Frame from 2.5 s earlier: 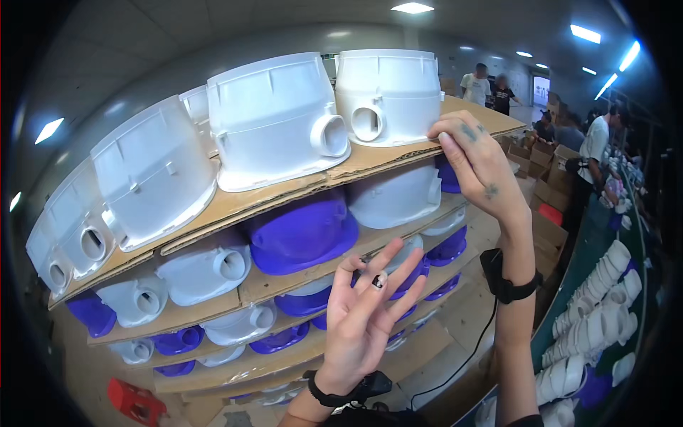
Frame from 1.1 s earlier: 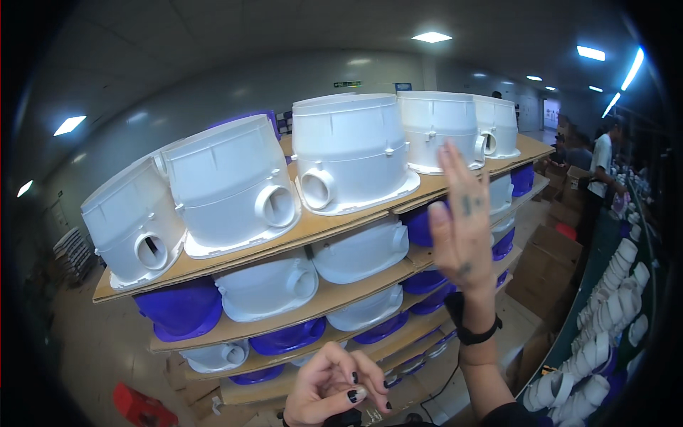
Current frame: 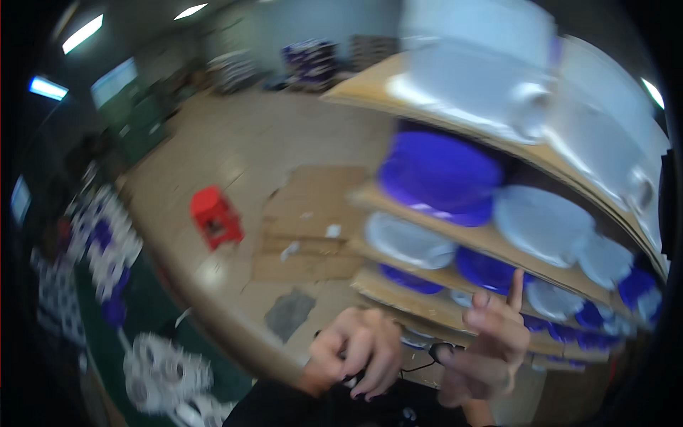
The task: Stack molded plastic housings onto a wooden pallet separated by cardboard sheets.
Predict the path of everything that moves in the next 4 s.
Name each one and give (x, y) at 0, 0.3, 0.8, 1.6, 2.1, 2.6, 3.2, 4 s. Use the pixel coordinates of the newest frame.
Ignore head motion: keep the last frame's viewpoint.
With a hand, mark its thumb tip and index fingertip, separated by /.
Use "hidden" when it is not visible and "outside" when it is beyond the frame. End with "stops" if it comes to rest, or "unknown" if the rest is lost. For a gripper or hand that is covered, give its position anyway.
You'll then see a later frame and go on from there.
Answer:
purple plastic housing: (114, 312) (114, 312) (114, 312) (114, 312) (114, 312) (114, 312) (115, 332) (119, 322)
left hand: (334, 377)/(342, 375) (301, 410)/(310, 413) (180, 323)/(192, 324) (111, 246)/(115, 246) (109, 231)/(108, 235) (121, 329)/(121, 330) (130, 340)/(131, 337) (140, 317)/(142, 321)
right hand: (440, 355)/(443, 344) (341, 399)/(340, 387) (198, 301)/(194, 296) (117, 228)/(113, 229) (106, 216)/(104, 220) (111, 278)/(112, 281) (128, 306)/(128, 311) (106, 334)/(109, 338)

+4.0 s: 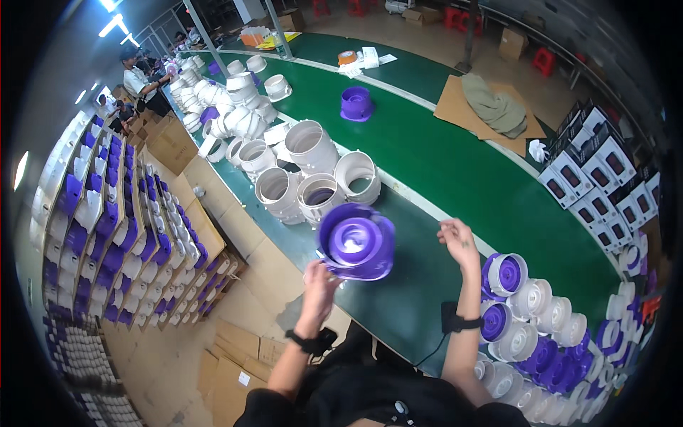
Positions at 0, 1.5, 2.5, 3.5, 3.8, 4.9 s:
purple plastic housing: (355, 242) (144, 177) (142, 217) (173, 352) (168, 377) (118, 211)
purple plastic housing: (356, 105) (377, 133) (411, 156) (300, 193) (226, 254) (115, 110)
left hand: (324, 264)/(325, 260) (158, 202)/(144, 207) (144, 251)/(144, 243) (190, 375)/(189, 365) (189, 400)/(188, 391) (123, 240)/(128, 233)
right hand: (444, 226)/(441, 225) (393, 115)/(390, 117) (428, 147)/(426, 146) (336, 186)/(327, 186) (249, 242)/(248, 242) (127, 100)/(128, 102)

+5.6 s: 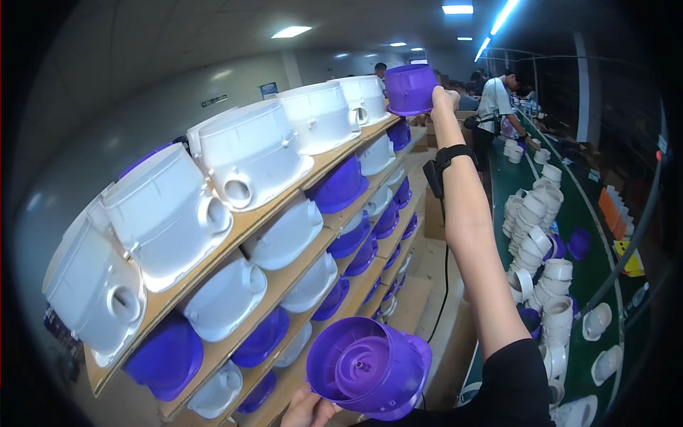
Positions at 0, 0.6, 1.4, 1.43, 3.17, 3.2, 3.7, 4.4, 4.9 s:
purple plastic housing: (368, 368) (373, 339) (308, 423) outside (77, 218) (78, 216) (117, 180) (150, 162) (165, 169)
purple plastic housing: (411, 89) (397, 92) stops
left hand: (318, 384)/(330, 377) (328, 362)/(333, 352) outside/(280, 418) outside/(272, 423) (78, 225)/(81, 220) (79, 222)/(82, 217) (122, 182)/(126, 179) (153, 158)/(155, 158) (172, 154)/(180, 158)
right hand: (439, 89)/(437, 94) (413, 90)/(417, 96) (476, 177)/(465, 164) (478, 190)/(467, 176) (118, 396)/(119, 393) (113, 389)/(113, 385) (89, 306)/(91, 305) (95, 270)/(95, 271) (103, 270)/(101, 270)

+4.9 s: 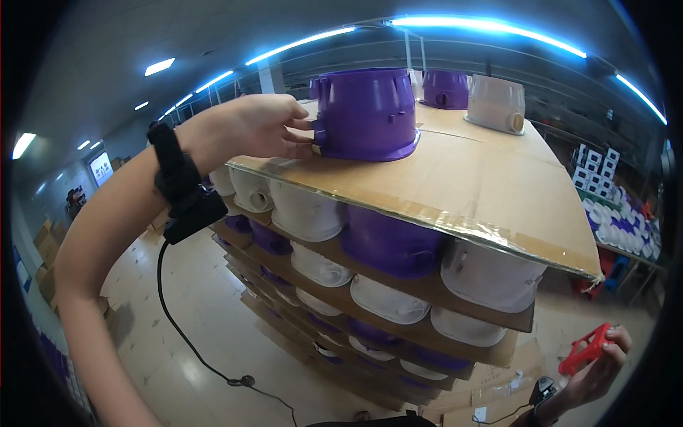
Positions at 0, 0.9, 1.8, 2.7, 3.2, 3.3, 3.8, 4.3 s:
purple plastic housing: (366, 114) (393, 99) (433, 95) (434, 92) (434, 92) (434, 92) hidden hidden
left hand: (305, 109)/(309, 121) (389, 122)/(379, 128) (420, 113)/(419, 117) (399, 89)/(402, 79) outside outside (574, 337)/(573, 345) (573, 246)/(574, 253)
right hand: (601, 356)/(607, 344) (591, 378)/(599, 364) (613, 346)/(621, 329) (598, 383)/(604, 368) (612, 363)/(613, 358) (618, 357)/(620, 352) (627, 328)/(626, 324) (612, 267)/(610, 265)

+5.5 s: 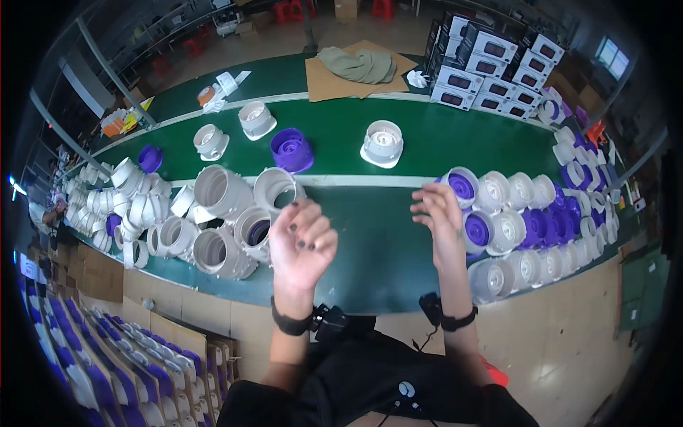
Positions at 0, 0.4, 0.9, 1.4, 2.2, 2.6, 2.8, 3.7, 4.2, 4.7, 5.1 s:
white plastic housing: (382, 143) (389, 145) (390, 148) (397, 196) (413, 189) stops
purple plastic housing: (291, 151) (291, 151) (291, 151) (291, 151) (326, 154) (341, 158) (343, 153) (360, 146) (313, 199) (250, 274) (249, 246)
white plastic housing: (210, 142) (210, 142) (210, 142) (210, 142) (210, 142) (210, 142) (210, 142) (210, 142) (210, 142) (274, 145) (290, 143)
left hand: (293, 202)/(290, 210) (368, 137)/(364, 141) (377, 148)/(370, 147) (378, 195)/(375, 192) (322, 163)/(308, 169) (326, 155)/(326, 162) (331, 151)/(329, 158) (322, 147)/(322, 139) (275, 211)/(286, 202) (237, 284)/(235, 275) (227, 234)/(229, 228)
right hand: (429, 199)/(425, 187) (412, 138)/(418, 144) (412, 144)/(411, 146) (420, 198)/(419, 199) (352, 153)/(358, 151) (358, 143)/(360, 147) (361, 138)/(362, 142) (397, 126)/(382, 124) (369, 123)/(333, 143) (281, 156)/(287, 151) (302, 151)/(302, 149)

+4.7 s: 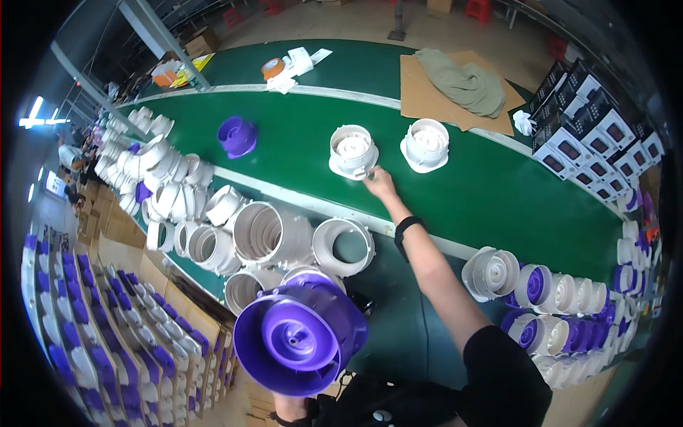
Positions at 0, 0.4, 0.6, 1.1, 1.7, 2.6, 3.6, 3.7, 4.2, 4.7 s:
purple plastic housing: (299, 335) (297, 302) (292, 291) (275, 364) outside hidden hidden hidden hidden hidden
white plastic housing: (353, 152) (369, 152) (382, 156) (402, 160) (265, 406) hidden hidden hidden hidden hidden
left hand: (285, 361)/(284, 346) (284, 310)/(287, 295) (268, 295)/(272, 280) (252, 371)/(257, 354) outside unknown
right hand: (363, 178)/(370, 172) (387, 177)/(388, 174) (403, 181)/(406, 179) (432, 183)/(434, 183) (333, 400)/(337, 396) unknown

